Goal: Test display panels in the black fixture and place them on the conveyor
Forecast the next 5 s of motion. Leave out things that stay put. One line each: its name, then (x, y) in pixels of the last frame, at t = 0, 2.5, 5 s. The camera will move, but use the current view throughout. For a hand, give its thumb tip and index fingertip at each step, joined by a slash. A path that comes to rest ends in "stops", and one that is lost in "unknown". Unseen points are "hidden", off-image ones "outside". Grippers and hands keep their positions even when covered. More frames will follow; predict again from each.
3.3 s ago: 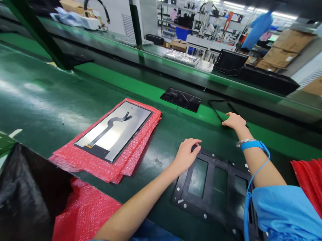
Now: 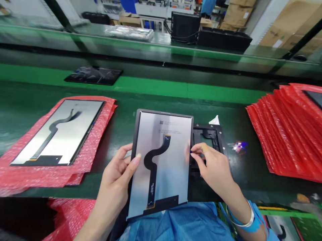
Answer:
display panel with ribbon cable: (161, 164) (198, 154) (186, 149)
left hand: (145, 157)/(138, 147) (161, 159)/(157, 134) (202, 135)/(198, 124)
right hand: (196, 153)/(192, 154) (218, 147)/(217, 137) (221, 123)/(228, 133)

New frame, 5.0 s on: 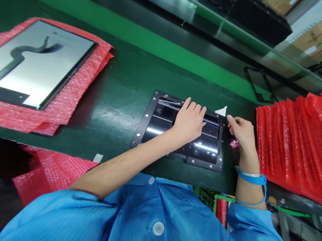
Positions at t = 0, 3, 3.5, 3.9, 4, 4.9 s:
display panel with ribbon cable: (182, 131) outside stops
display panel with ribbon cable: (38, 62) (38, 62) (38, 62) (38, 62) (35, 64) (85, 95)
thin black plastic bezel: (260, 85) (220, 68) (184, 132) (190, 135) (190, 138) (197, 140)
right hand: (228, 114)/(230, 127) (223, 110)/(224, 96) (209, 158)/(196, 148) (203, 158)/(196, 148) (204, 155)/(195, 147) (221, 137)/(213, 131)

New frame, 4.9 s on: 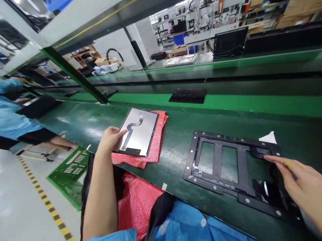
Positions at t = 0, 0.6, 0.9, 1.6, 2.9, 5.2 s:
display panel with ribbon cable: (162, 141) (183, 153) (202, 157) (196, 152) (235, 167) (228, 163)
right hand: (277, 166)/(265, 160) (232, 163)/(226, 160) (243, 159)/(239, 161) outside unknown

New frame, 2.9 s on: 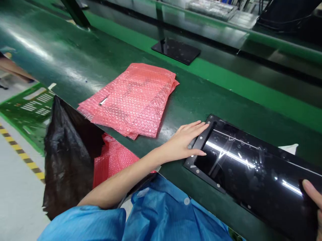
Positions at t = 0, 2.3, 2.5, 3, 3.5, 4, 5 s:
display panel with ribbon cable: (257, 174) (234, 159) (232, 157) (244, 159) (261, 160) (275, 148) (261, 132)
left hand: (208, 157)/(211, 125) (272, 229)/(284, 205) (278, 233)/(276, 202) (260, 157)/(261, 141) (259, 120)/(263, 102) (231, 100)/(220, 107) (209, 93)/(209, 99)

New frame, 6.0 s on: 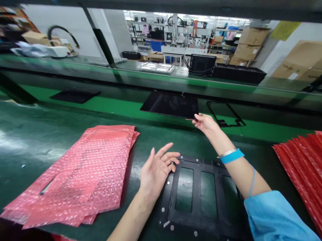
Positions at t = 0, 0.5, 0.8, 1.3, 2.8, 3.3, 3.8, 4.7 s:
display panel with ribbon cable: (171, 104) (148, 118) stops
display panel with ribbon cable: hidden hidden hidden hidden (99, 164) (98, 165) (108, 185) (175, 192)
thin black plastic bezel: (225, 114) (220, 112) (216, 114) (217, 192) stops
pink bubble wrap sleeve: (83, 175) (83, 175) (83, 175) (86, 177) outside stops
left hand: (158, 147)/(172, 145) (168, 152)/(181, 157) (168, 155)/(177, 154) (121, 165)/(117, 158) (17, 217)/(7, 206) (77, 163)/(73, 165) (74, 203)/(60, 194) (160, 199)/(150, 187)
right hand: (190, 112)/(192, 115) (211, 122)/(214, 121) (223, 129)/(225, 123) (260, 236)/(246, 216) unknown

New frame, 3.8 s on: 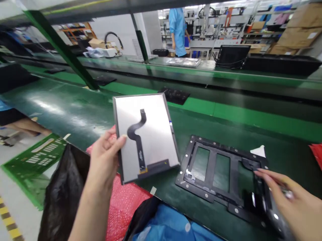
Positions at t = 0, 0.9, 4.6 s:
display panel with ribbon cable: (146, 137) (191, 154) (221, 172)
left hand: (131, 137)/(121, 134) (180, 152)/(173, 144) (220, 187)/(222, 170)
right hand: (257, 179)/(253, 176) (265, 174)/(264, 179) (262, 157)/(276, 172)

